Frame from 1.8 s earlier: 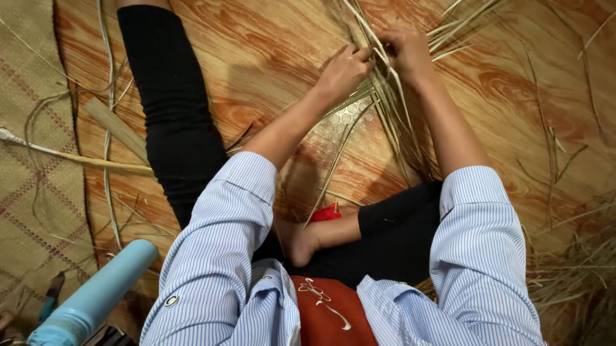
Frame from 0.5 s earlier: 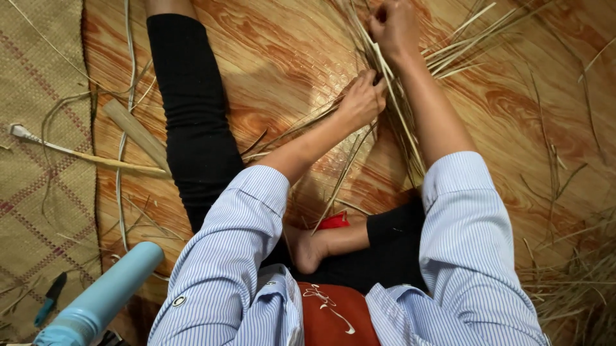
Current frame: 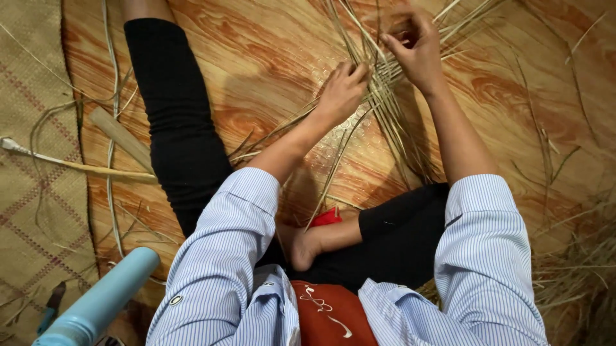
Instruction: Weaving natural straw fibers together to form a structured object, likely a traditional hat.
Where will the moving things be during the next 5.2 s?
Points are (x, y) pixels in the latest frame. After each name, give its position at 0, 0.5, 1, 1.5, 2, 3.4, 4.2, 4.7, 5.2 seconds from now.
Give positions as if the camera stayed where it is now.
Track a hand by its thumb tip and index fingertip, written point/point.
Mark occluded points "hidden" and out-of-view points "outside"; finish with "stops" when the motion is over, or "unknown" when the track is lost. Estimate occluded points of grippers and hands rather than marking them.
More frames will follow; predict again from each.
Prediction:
left hand: (362, 87)/(368, 75) (362, 85)/(367, 76) (360, 86)/(368, 66) (355, 89)/(366, 71) (357, 90)/(358, 89) (367, 82)/(373, 62) (367, 80)/(371, 73) (360, 90)/(365, 85) (375, 84)/(375, 71)
right hand: (383, 37)/(392, 15) (372, 60)/(366, 60) (380, 80)/(371, 75) (380, 83)/(371, 77) (353, 18)/(356, 15) (380, 55)/(380, 53) (380, 81)/(375, 77) (387, 95)/(380, 92) (390, 80)/(384, 77)

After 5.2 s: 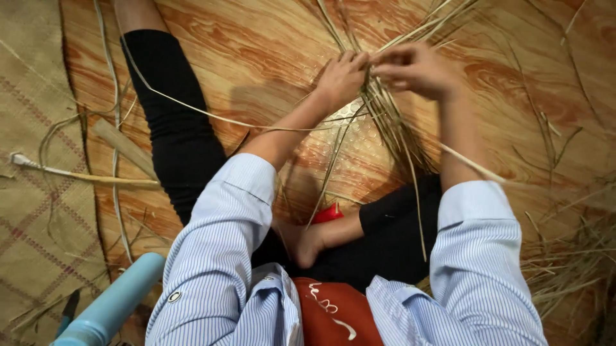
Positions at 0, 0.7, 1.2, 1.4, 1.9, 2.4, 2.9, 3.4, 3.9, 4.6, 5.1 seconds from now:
woven bundle of straw strips: (370, 75) (363, 80) (362, 78) (359, 78) (356, 74) (350, 69) (348, 70) (350, 72) (355, 74) (352, 69) (357, 72)
left hand: (365, 76)/(365, 64) (353, 52)/(361, 53) (361, 61)/(365, 60) (324, 46)/(326, 41) (343, 68)/(344, 61) (336, 71)/(339, 56) (339, 69)/(346, 66) (343, 63)/(345, 68) (343, 89)/(341, 81) (347, 89)/(344, 82) (339, 91)/(343, 74)
right hand: (377, 71)/(371, 68) (361, 82)/(374, 81) (359, 83)/(360, 80) (357, 83)/(358, 78) (354, 78)/(355, 73) (353, 75)/(355, 73) (351, 62)/(345, 54) (347, 58)/(347, 59) (339, 57)/(344, 58) (333, 29)/(331, 33) (369, 59)/(372, 60)

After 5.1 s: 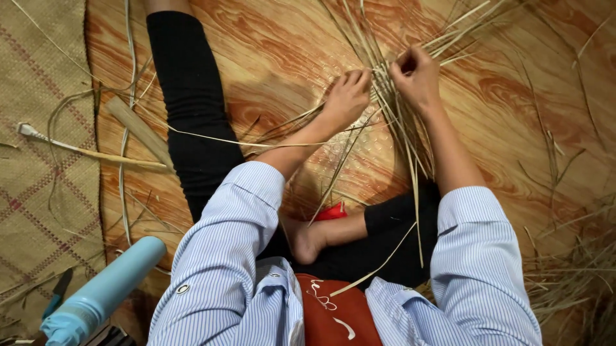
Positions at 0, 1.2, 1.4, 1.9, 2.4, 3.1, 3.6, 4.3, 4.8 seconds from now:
woven bundle of straw strips: (380, 79) (380, 82) (385, 82) (389, 81) (388, 84) (391, 88) stops
left hand: (360, 96)/(365, 80) (363, 88)/(378, 78) (367, 61)/(386, 38) (378, 33)/(371, 32) (381, 87)/(395, 63) (391, 102)/(394, 64) (389, 101)/(393, 64) (390, 103)/(394, 64) (386, 105)/(394, 65)
right hand: (394, 67)/(397, 68) (367, 90)/(390, 63) (364, 93)/(390, 62) (365, 94)/(392, 62) (380, 100)/(409, 75) (398, 105)/(402, 95) (400, 108)/(397, 96) (401, 93)/(402, 97) (398, 97)/(401, 96)

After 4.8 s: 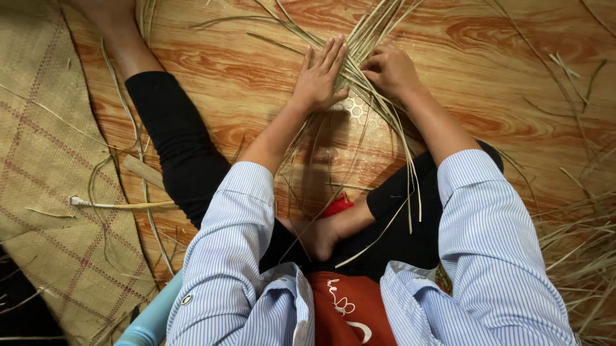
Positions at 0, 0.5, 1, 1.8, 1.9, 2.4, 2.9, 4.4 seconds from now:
left hand: (349, 85)/(343, 44) (354, 82)/(342, 43) (353, 79)/(342, 43) (354, 76)/(343, 40) (353, 76)/(344, 40) (353, 74)/(341, 38) (353, 76)/(342, 39) (340, 72)/(358, 46)
right hand: (362, 72)/(364, 70) (362, 75)/(363, 70) (364, 66)/(361, 65) (375, 30)/(374, 31) (374, 31)/(374, 32) (361, 32)/(367, 31) (373, 22)/(376, 14) (345, 77)/(344, 52)

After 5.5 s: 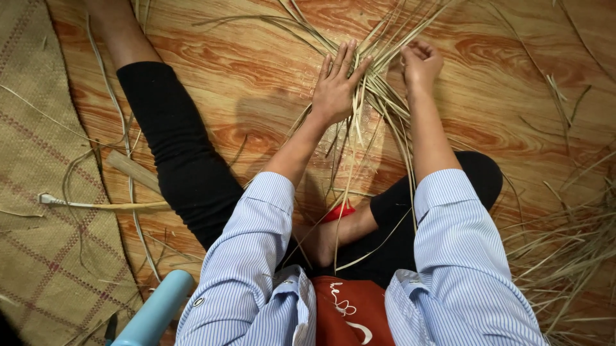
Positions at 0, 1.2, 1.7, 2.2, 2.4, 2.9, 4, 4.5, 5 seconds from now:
left hand: (349, 81)/(368, 54) (342, 86)/(368, 57) (345, 84)/(368, 59) (356, 87)/(378, 80) (364, 88)/(375, 82) (362, 91)/(374, 82) (348, 88)/(371, 79) (357, 91)/(363, 86) (359, 95)/(362, 90)
right hand: (406, 50)/(412, 43) (377, 79)/(374, 76) (382, 89)/(371, 76) (389, 94)/(371, 78) (405, 58)/(408, 44) (395, 52)/(395, 35) (386, 60)/(389, 61) (362, 75)/(363, 71) (362, 75)/(360, 71)

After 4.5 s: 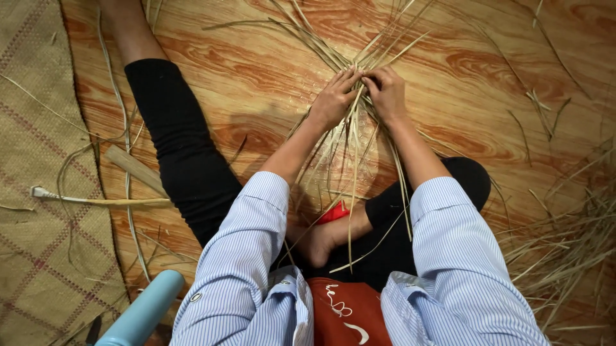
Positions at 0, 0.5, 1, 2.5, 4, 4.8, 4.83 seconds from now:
woven bundle of straw strips: (357, 79) (357, 76) (357, 78) (361, 79) (365, 68) (359, 70) (359, 70)
left hand: (357, 95)/(362, 90) (359, 98)/(362, 93) (337, 66)/(330, 55) (358, 56)/(351, 59) (328, 35)/(337, 8) (353, 68)/(344, 58) (352, 68)/(344, 59)

